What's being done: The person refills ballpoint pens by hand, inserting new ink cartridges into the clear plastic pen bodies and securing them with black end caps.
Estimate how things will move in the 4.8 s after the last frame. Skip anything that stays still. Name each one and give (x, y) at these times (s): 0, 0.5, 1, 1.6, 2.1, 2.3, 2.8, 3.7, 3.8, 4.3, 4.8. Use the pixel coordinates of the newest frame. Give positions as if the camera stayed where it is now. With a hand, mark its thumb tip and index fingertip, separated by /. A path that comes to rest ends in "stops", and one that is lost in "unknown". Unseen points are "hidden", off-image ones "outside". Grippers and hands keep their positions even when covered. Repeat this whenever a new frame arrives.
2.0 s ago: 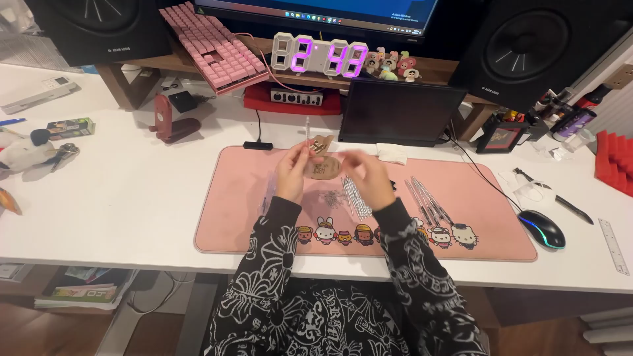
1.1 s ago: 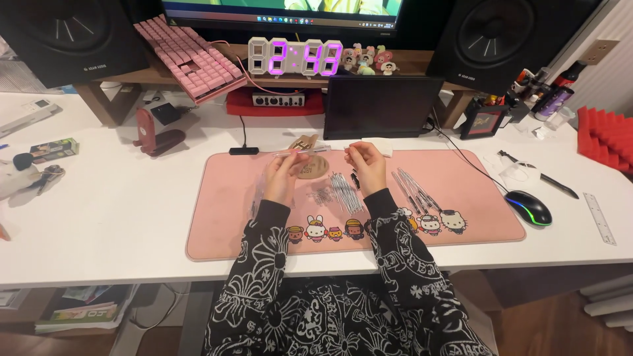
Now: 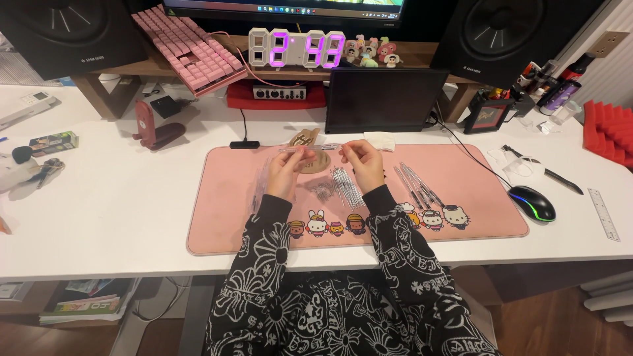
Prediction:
clear plastic pen barrel: (311, 148) (312, 149) (321, 156) (326, 162) (325, 164) (325, 163) (324, 166) (328, 170) (328, 169) (327, 171) (315, 188)
thin white ink refill: (321, 147) (322, 148) (330, 152) (336, 153) (335, 156) (335, 155) (335, 156) (337, 159) (337, 159) (330, 163) hidden
left hand: (303, 148)/(306, 145) (305, 149)/(308, 146) (320, 161)/(318, 152) (325, 168)/(323, 162) (326, 169)/(324, 164) (325, 169)/(324, 164) (325, 169)/(324, 164) (332, 175)/(330, 171) (333, 172)/(332, 173) (329, 169)/(326, 160) (334, 185)/(336, 178)
right hand: (344, 146)/(343, 144) (344, 148)/(342, 145) (352, 144)/(349, 142) (354, 143)/(351, 141) (352, 144)/(349, 142) (352, 145)/(349, 143) (350, 146)/(348, 142) (349, 147)/(349, 141) (347, 146)/(348, 142) (332, 158)/(333, 149) (358, 140)/(349, 141)

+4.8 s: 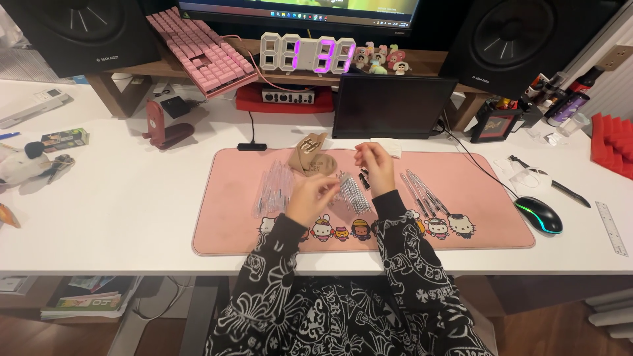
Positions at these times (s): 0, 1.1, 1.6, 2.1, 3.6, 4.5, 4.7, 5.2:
clear plastic pen barrel: (322, 192) (324, 220) stops
thin white ink refill: hidden hidden hidden hidden (340, 143) (297, 135) (307, 138) (312, 141)
brown printed cloth: (313, 156) (313, 156) (313, 156) (313, 156) (313, 156) (315, 145) (318, 141) (314, 154)
left hand: (340, 189)/(342, 182) (328, 224)/(329, 214) (342, 202)/(337, 188) (332, 179)/(328, 175) (327, 163)/(328, 166) (298, 155)/(306, 160) (308, 153)/(315, 156) (311, 158)/(317, 160)
right hand: (366, 145)/(357, 146) (364, 162)/(364, 161) (357, 175)/(359, 173) (362, 188)/(363, 188) (340, 159)/(343, 157) (324, 129)/(331, 124) (326, 134)/(336, 117) (322, 143)/(314, 143)

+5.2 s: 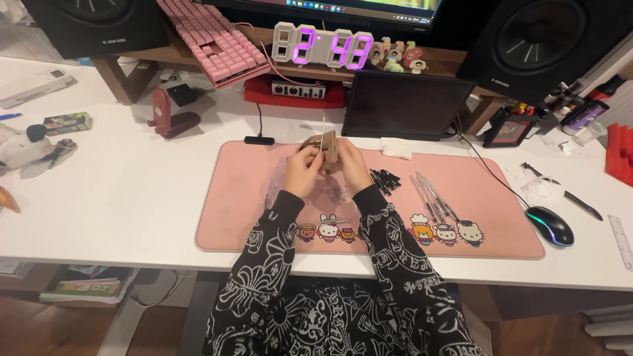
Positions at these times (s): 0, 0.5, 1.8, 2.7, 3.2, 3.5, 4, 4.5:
thin white ink refill: (322, 137) (330, 147) (333, 143) (333, 143) (332, 150) (331, 151) stops
right hand: (334, 140)/(324, 140) (328, 145)/(325, 150) (330, 141)/(327, 141) (332, 142)/(327, 141) (339, 139)/(335, 138) (336, 142)/(333, 140) (342, 138)/(338, 136) (344, 137)/(340, 136)

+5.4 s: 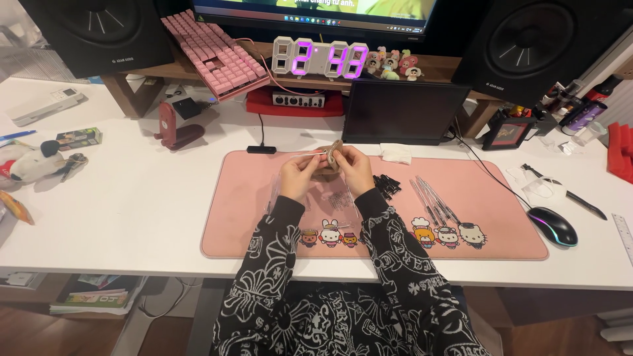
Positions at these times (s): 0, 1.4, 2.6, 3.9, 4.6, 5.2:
thin white ink refill: (306, 155) (334, 152) (332, 159) (326, 158) (325, 161) (335, 160)
left hand: (322, 156)/(322, 150) (329, 168)/(328, 168) (331, 171)/(328, 171) (324, 170)/(324, 169) (323, 170)/(323, 169) (328, 172)/(328, 171)
right hand: (332, 152)/(331, 150) (336, 149)/(333, 151) (338, 148)/(336, 150) (329, 154)/(328, 154) (327, 154)/(327, 155) (345, 144)/(343, 148)

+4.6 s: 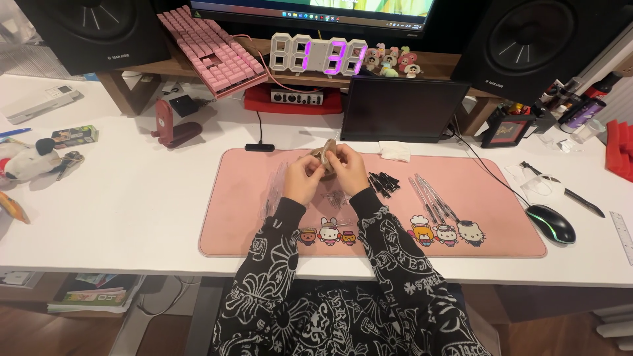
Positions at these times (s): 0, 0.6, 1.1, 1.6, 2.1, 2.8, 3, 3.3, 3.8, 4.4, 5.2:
clear plastic pen barrel: (328, 224) (328, 224) (328, 224) (328, 224) (328, 224) (331, 222) (332, 221) (328, 214) (325, 187) (320, 191) (330, 194)
thin white ink refill: (324, 158) (334, 158) (320, 149) (328, 152) (355, 159) (365, 153) (366, 153) (368, 151) (369, 151) (370, 150) (373, 147)
left hand: (322, 168)/(322, 167) (327, 169)/(327, 169) (317, 160)/(316, 162) (321, 164)/(321, 165) (352, 199)/(349, 193) (349, 226)/(345, 218) (349, 223)/(344, 217) (348, 206)/(347, 205) (327, 168)/(336, 169) (322, 161)/(333, 162) (341, 175)/(345, 179)
right hand: (326, 152)/(326, 153) (344, 142)/(343, 145) (351, 139)/(349, 139) (343, 145)/(338, 140) (358, 146)/(358, 134) (371, 142)/(375, 129) (374, 142)/(378, 129) (376, 141)/(381, 129) (380, 140)/(385, 129) stops

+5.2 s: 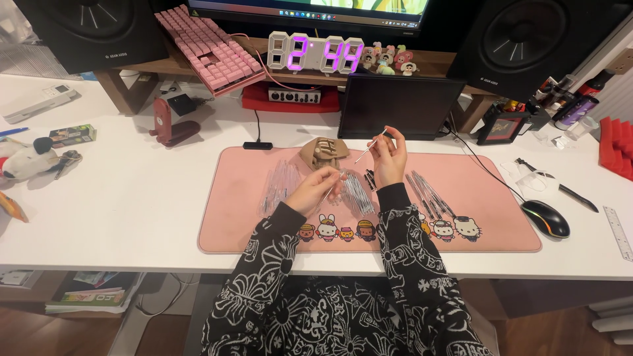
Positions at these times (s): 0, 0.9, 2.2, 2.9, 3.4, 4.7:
thin white ink refill: (371, 146) (362, 151) (337, 174) (332, 184) (332, 185) hidden
left hand: (339, 174)/(344, 178) (341, 177)/(350, 179) (337, 170)/(345, 173) (334, 168)/(343, 170) (333, 166)/(341, 167) (353, 215)/(353, 205)
right hand: (381, 136)/(386, 128) (372, 138)/(378, 128) (343, 153)/(343, 144) (339, 157)/(337, 154) (337, 158)/(335, 155) (399, 155)/(400, 154)

